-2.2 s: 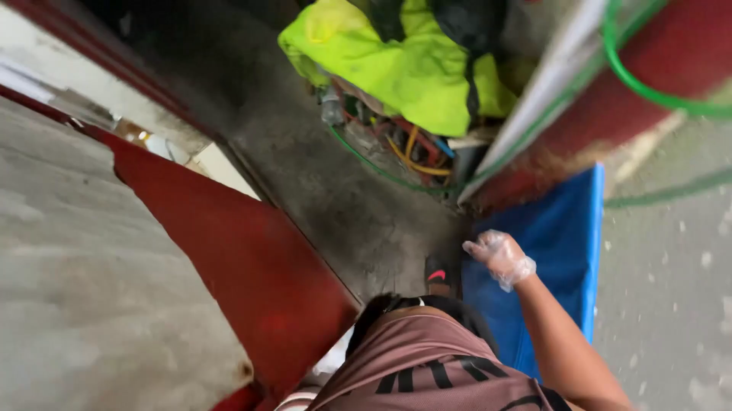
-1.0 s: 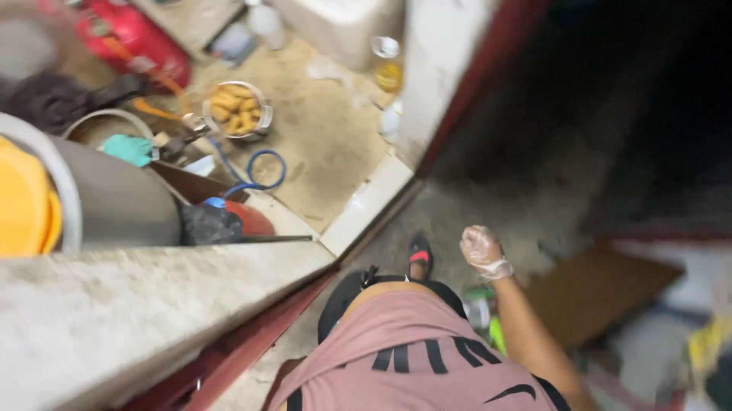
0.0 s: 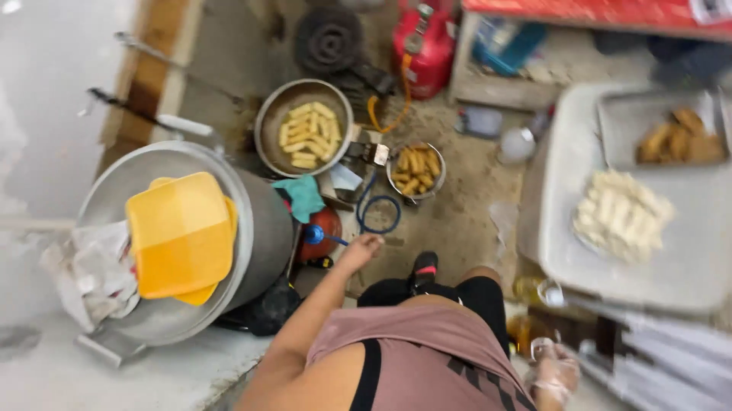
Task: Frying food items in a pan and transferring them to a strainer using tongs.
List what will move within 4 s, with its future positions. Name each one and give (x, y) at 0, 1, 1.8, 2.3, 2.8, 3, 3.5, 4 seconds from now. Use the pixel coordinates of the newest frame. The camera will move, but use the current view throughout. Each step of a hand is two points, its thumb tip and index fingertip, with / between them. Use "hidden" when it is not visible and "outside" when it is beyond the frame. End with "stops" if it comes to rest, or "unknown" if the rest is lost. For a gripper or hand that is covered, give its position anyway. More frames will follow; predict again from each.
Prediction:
metal tongs: (177, 65) (177, 60) (183, 47) outside (351, 83) (357, 108) (324, 134) (323, 136)
left hand: (379, 242)/(377, 248) (185, 52)/(186, 65) (142, 17)/(132, 25) (392, 36)/(384, 52) (387, 127)/(371, 144) (326, 168)/(313, 177) (323, 177)/(314, 190) (323, 175)/(313, 190)
right hand: (547, 345)/(542, 353) (515, 142)/(529, 146) (512, 120)/(512, 129) (399, 4)/(380, 68) (375, 95)/(390, 103) (386, 105)/(388, 98) (343, 119)/(347, 121) (342, 123)/(347, 123)

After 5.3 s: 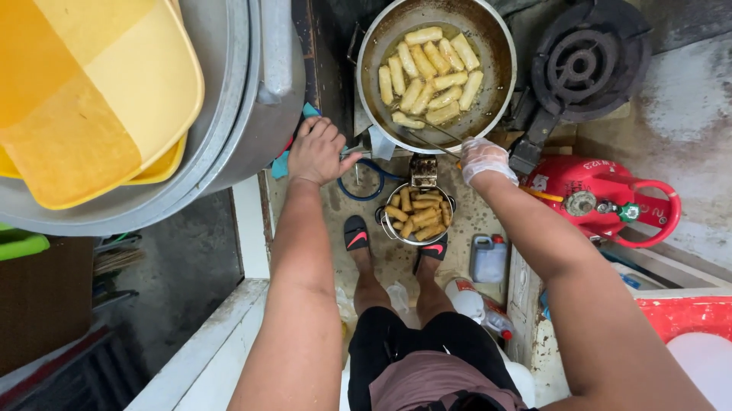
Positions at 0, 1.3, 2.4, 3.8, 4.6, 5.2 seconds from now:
metal tongs: (435, 135) (495, 97) (501, 127) (488, 126) (492, 109) (506, 119)
golden spring roll: (470, 90) (469, 83) (472, 91) (479, 85) (481, 63) (485, 72)
right hand: (465, 149)/(466, 151) (503, 124)/(517, 140) (513, 171)/(526, 169) (484, 163)/(507, 172) (469, 157)/(502, 160) (508, 165)/(516, 166)

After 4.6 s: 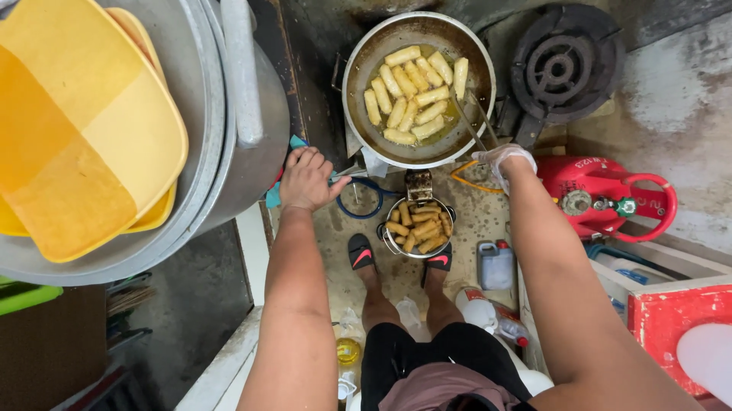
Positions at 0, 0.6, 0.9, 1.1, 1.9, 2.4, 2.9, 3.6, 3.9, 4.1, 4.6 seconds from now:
metal tongs: (476, 119) (493, 126) (488, 128) (486, 132) (472, 128) (490, 125) (488, 104) (472, 128) (476, 134) (473, 138) (473, 140)
golden spring roll: (460, 78) (466, 84) (459, 97) (455, 102) (453, 103) (468, 93) (466, 84) (460, 100) stops
right hand: (458, 167)/(492, 167) (500, 171)/(509, 170) (519, 164)/(524, 166) (522, 159)/(525, 157) (484, 158)/(505, 159) (500, 163)/(511, 164) (493, 138)/(500, 134) (479, 158)/(487, 157) (491, 166)/(497, 168) (489, 171)/(494, 174) (479, 179)/(491, 182)

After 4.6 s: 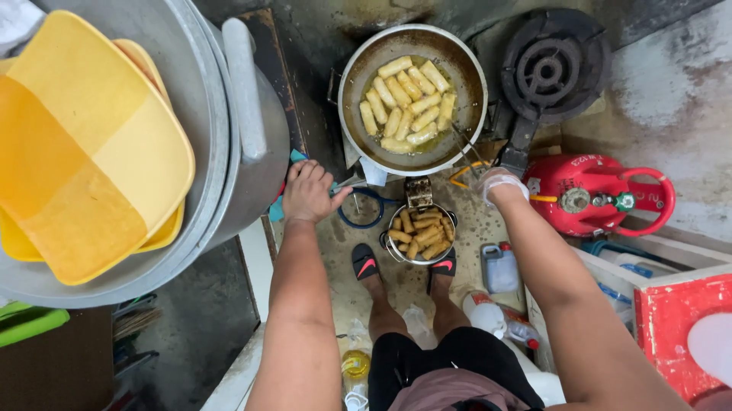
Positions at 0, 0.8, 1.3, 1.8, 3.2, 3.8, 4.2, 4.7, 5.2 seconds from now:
metal tongs: (468, 147) (443, 89) (466, 87) (496, 117) (469, 97) (439, 86) (434, 73) (438, 67) (430, 84)
golden spring roll: (435, 76) (435, 72) (435, 64) (454, 94) (437, 75) stops
right hand: (477, 185)/(488, 187) (465, 115)/(472, 115) (501, 114)/(502, 118) (539, 131)/(540, 131) (497, 110)/(504, 115) (473, 105)/(476, 104) (465, 82)/(466, 82) (479, 79)/(480, 81) (448, 121)/(448, 125)

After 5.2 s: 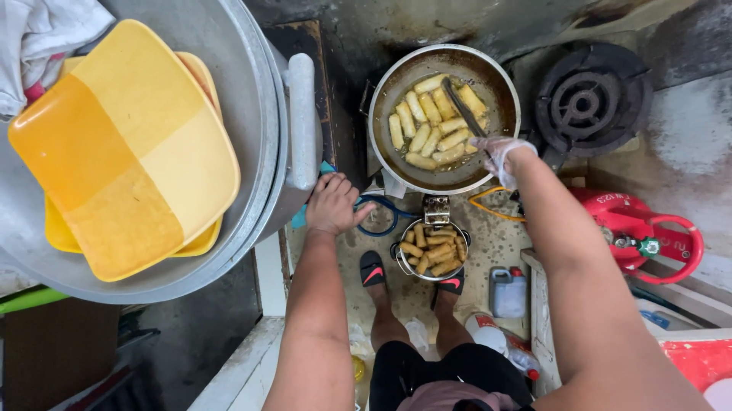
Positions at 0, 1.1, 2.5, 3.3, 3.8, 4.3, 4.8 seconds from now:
metal tongs: (464, 111) (462, 114) (471, 112) (455, 82) (455, 98) (434, 119) (435, 115)
right hand: (479, 150)/(477, 153) (465, 153)/(469, 164) (509, 129)/(508, 129) (484, 99)/(485, 91) (477, 111)/(482, 114) (456, 148)/(465, 147) (449, 151)/(470, 147)

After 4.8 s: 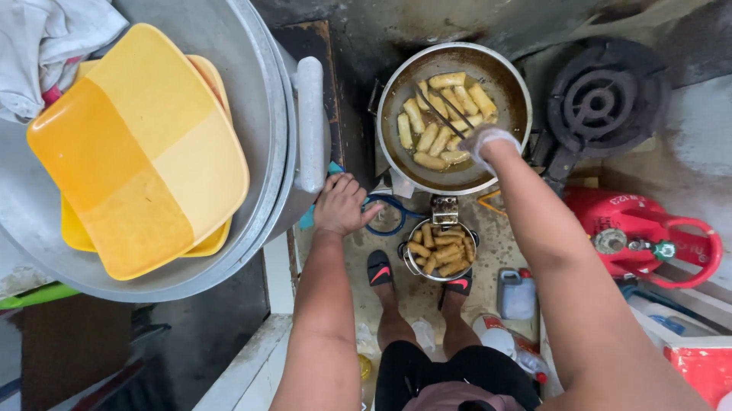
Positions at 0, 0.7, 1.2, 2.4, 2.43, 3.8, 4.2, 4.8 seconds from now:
metal tongs: (444, 114) (454, 145) (436, 137) (450, 165) (450, 165) (477, 136) (509, 156) (476, 162)
golden spring roll: (465, 123) (465, 123) (465, 123) (465, 123) (465, 123) (464, 123) (480, 122) (476, 125)
right hand: (457, 150)/(479, 146) (466, 182)/(481, 183) (451, 176)/(461, 177) (467, 197)/(471, 200) (467, 199)/(472, 202) (505, 160)/(505, 162) (543, 191)/(548, 196) (487, 198)/(484, 207)

